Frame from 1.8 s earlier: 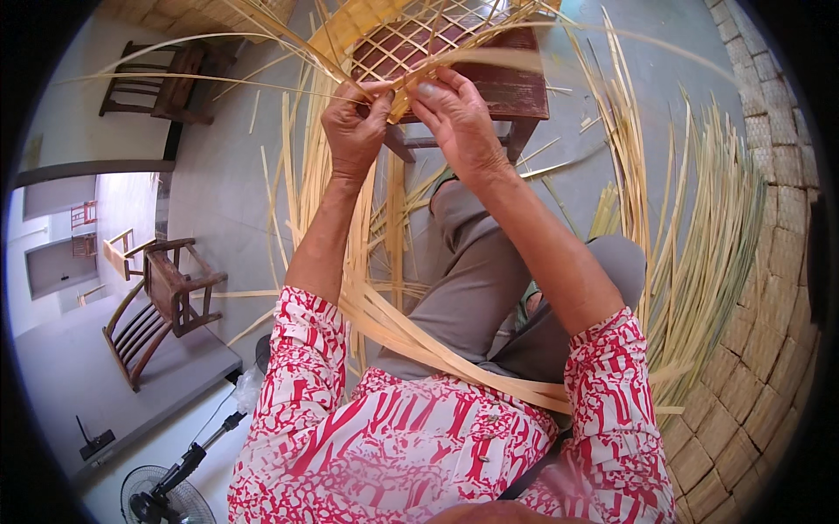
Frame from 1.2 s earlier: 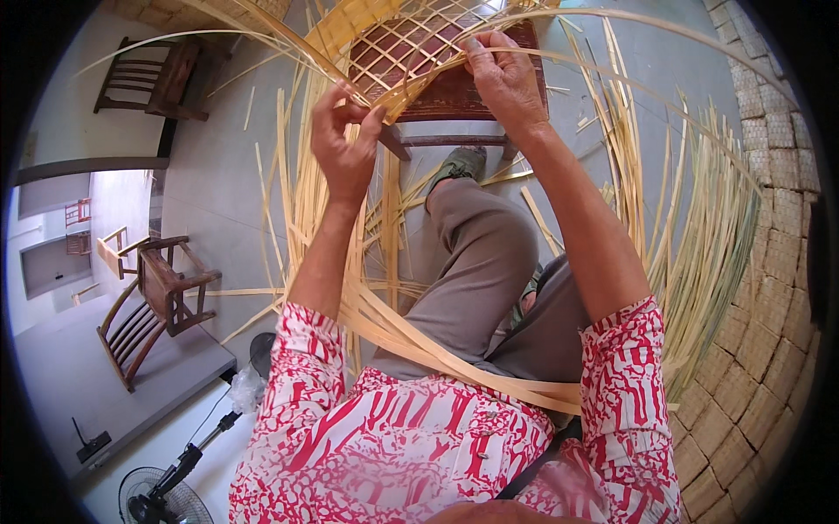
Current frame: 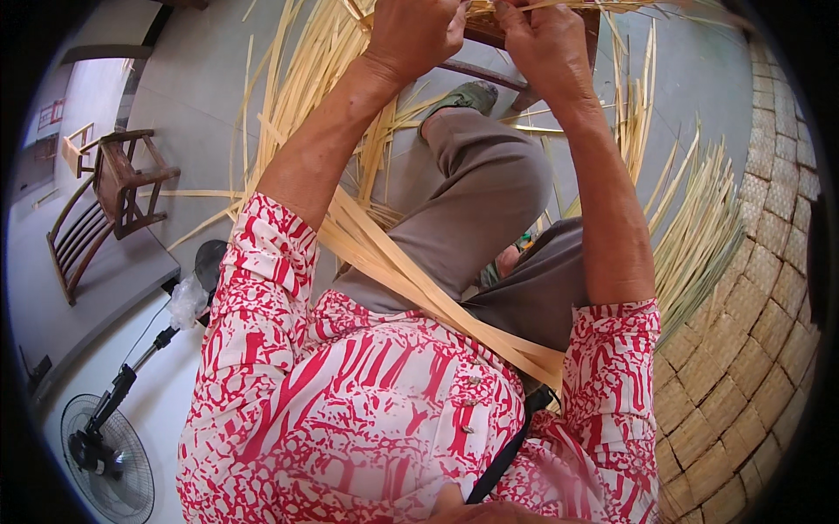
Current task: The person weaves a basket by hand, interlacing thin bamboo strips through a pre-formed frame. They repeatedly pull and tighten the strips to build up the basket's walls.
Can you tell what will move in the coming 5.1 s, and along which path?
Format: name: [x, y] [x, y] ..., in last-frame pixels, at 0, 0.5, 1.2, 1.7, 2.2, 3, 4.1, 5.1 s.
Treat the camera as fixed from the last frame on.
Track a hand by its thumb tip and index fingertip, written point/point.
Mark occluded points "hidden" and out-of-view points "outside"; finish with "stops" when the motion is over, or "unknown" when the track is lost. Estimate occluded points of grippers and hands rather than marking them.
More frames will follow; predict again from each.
unfinished woven bamboo basket: [488, 7] hidden hidden [596, 33] [597, 23] [562, 17] [540, 5] outside
bundle of wide bamboo strips: [426, 295] [426, 295] [426, 295] [426, 295] [426, 295] [426, 295] [426, 295] [423, 260]
left hand: [462, 7]/outside [467, 2]/outside [451, 2]/outside [442, 16]/[446, 14] [438, 15]/[440, 14] [446, 17]/[456, 9] outside [381, 187]/[381, 173]
right hand: outside/[513, 6] outside/[510, 2] outside [501, 72]/[493, 54] [515, 37]/[519, 24] [509, 29]/[508, 32] [523, 26]/[526, 36] [477, 291]/[485, 286]

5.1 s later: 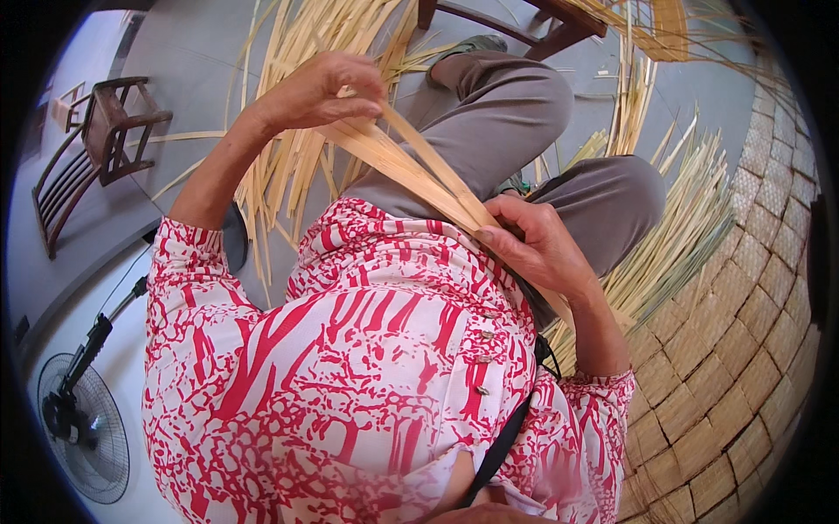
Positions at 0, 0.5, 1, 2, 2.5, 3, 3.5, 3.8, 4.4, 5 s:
unfinished woven bamboo basket: [629, 20] [629, 20] [629, 20] [629, 20] [629, 20] [629, 20] [629, 20] [629, 20] [629, 20] outside
bundle of wide bamboo strips: [426, 186] [442, 181] [427, 174] [459, 198] [443, 204] [486, 245] stops
single long bamboo strip: [433, 160] [466, 146] [449, 127] [477, 140] [490, 87] [485, 50] [491, 2] [536, 56] [571, 69] [623, 131]
left hand: [376, 114]/[377, 101] [369, 148]/[381, 123] [376, 205]/[365, 180] [376, 153]/[378, 139] [382, 199]/[387, 189] [425, 7]/[454, 13] [523, 10]/[540, 17] [512, 62]/[519, 83] outside [629, 20]/outside
right hand: [482, 229]/[490, 226] [520, 231]/[516, 244] [525, 246]/[519, 244] [534, 239]/[525, 240] [565, 222]/[552, 218] [614, 220]/[602, 218] [664, 174]/[650, 180] [627, 112]/[621, 117] [616, 96]/[608, 94] [646, 152]/[644, 155]

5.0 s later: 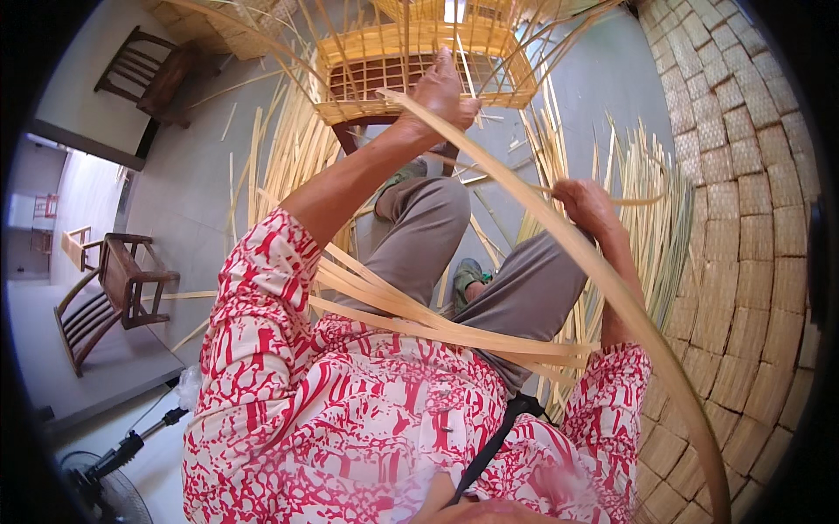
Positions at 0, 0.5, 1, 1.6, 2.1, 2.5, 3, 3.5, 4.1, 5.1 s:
unfinished woven bamboo basket: [422, 68] [442, 66] [444, 78] [428, 70] [436, 77] [423, 74] [393, 55] [388, 52] [403, 69] [396, 63]
single long bamboo strip: [531, 186] [543, 186] [548, 202] [562, 218] [586, 226] [607, 226] [575, 169] [574, 105] [550, 119] [526, 112]
left hand: [478, 99]/[440, 48] [547, 66]/[541, 70] [514, 64]/[535, 42] [538, 49]/[509, 25] [581, 77]/[558, 24] [563, 65]/[547, 63] [451, 83]/[479, 77] [444, 92]/[471, 84] [336, 119]/[342, 83] outside
right hand: [557, 191]/[558, 194] [580, 199]/[581, 203] [596, 231]/[593, 230] [619, 271]/[615, 267] [638, 301]/[631, 299] [652, 319]/[644, 319] [671, 276]/[663, 270] [662, 171]/[655, 155] [632, 178]/[628, 162] [648, 202]/[643, 184]

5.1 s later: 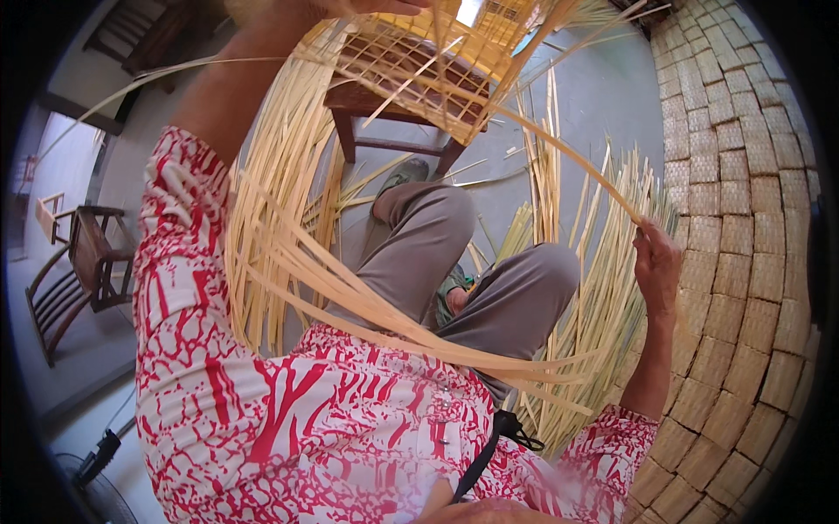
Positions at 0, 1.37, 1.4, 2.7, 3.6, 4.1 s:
unfinished woven bamboo basket: [413, 59] [433, 76] [434, 77] [428, 80] [416, 76] [395, 70]
single long bamboo strip: [537, 131] [509, 123] [510, 123] [505, 137] [493, 139] [476, 124]
left hand: outside [399, 84]/[401, 83] [400, 83]/[401, 82] [376, 75]/[381, 74] [361, 33]/[374, 32] [306, 41]/[322, 33]
right hand: [642, 236]/[641, 218] [643, 240]/[638, 221] [643, 241]/[638, 221] [624, 239]/[615, 225] [610, 250]/[602, 227] [610, 248]/[603, 227]

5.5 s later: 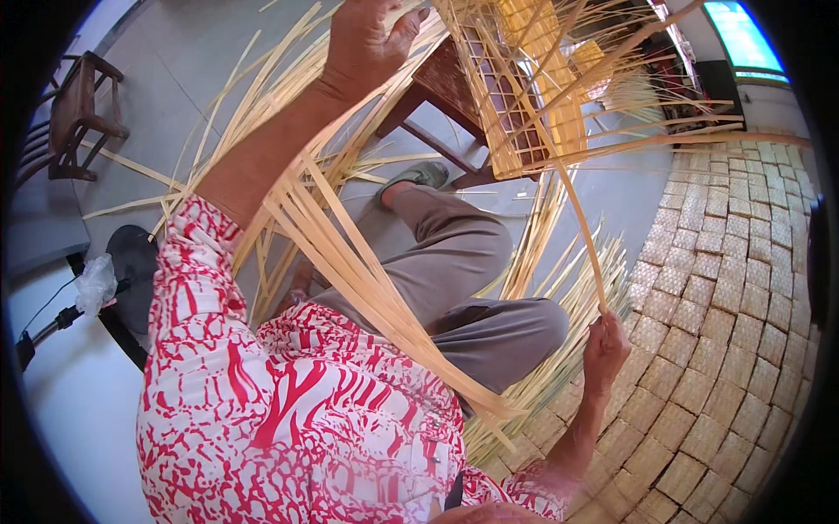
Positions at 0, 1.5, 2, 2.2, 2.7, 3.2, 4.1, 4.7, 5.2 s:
unfinished woven bamboo basket: [514, 89] [516, 85] [531, 102] [540, 120] [540, 124] [551, 106] [550, 117] stops
left hand: [417, 6]/outside [492, 37]/[488, 33] [486, 64]/[484, 60] [489, 65]/[487, 64] [486, 71]/[487, 61] [495, 83]/[500, 76] [494, 88]/[491, 76] [489, 79]/[491, 73] [495, 127]/[530, 118]
right hand: [603, 321]/[604, 310] [601, 323]/[603, 312] [588, 295]/[592, 287] [566, 229]/[567, 220] [559, 207]/[548, 192] [565, 212]/[552, 192] [574, 194]/[566, 189] [573, 182]/[567, 178] [573, 180]/[569, 174]

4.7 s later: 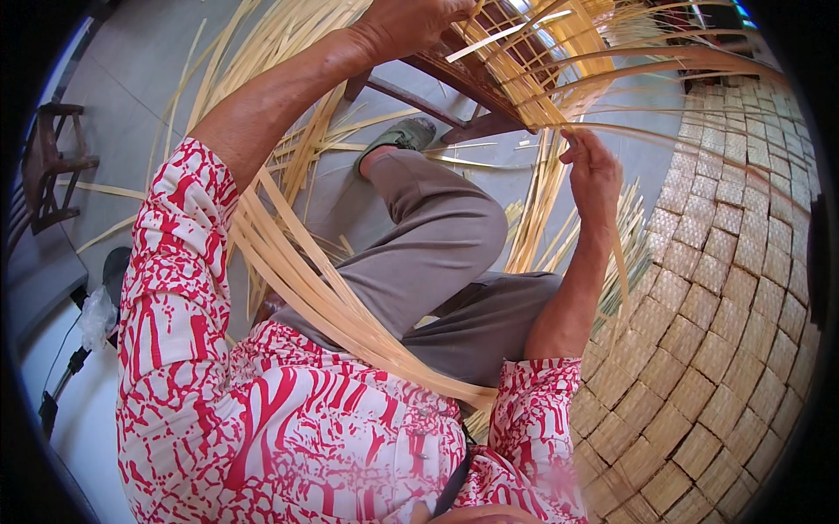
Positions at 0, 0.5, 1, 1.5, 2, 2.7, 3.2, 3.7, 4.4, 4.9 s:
unfinished woven bamboo basket: [531, 59] [535, 54] [536, 76] [542, 77] [523, 118] [530, 161] [545, 41] [534, 29] [550, 26] [543, 26]
single long bamboo strip: [564, 127] [572, 124] [569, 117] [606, 193] [606, 204] [614, 176] [618, 155] [575, 135] [527, 245] [537, 226]
left hand: [454, 23]/[455, 15] [467, 79]/[508, 63] [496, 53]/[500, 45] [540, 93]/[546, 86] [503, 118]/[513, 111] [508, 148]/[523, 112] [498, 83]/[498, 79] [490, 79]/[486, 72] [496, 71]/[491, 64] [490, 70]/[487, 66]
right hand: [574, 136]/[568, 131] [575, 133]/[570, 125] [565, 119]/[562, 112] [550, 107]/[547, 98] [538, 130]/[550, 144] [530, 147]/[547, 150] [555, 104]/[553, 103] [579, 118]/[577, 110] [560, 88]/[548, 91] [592, 99]/[577, 110]

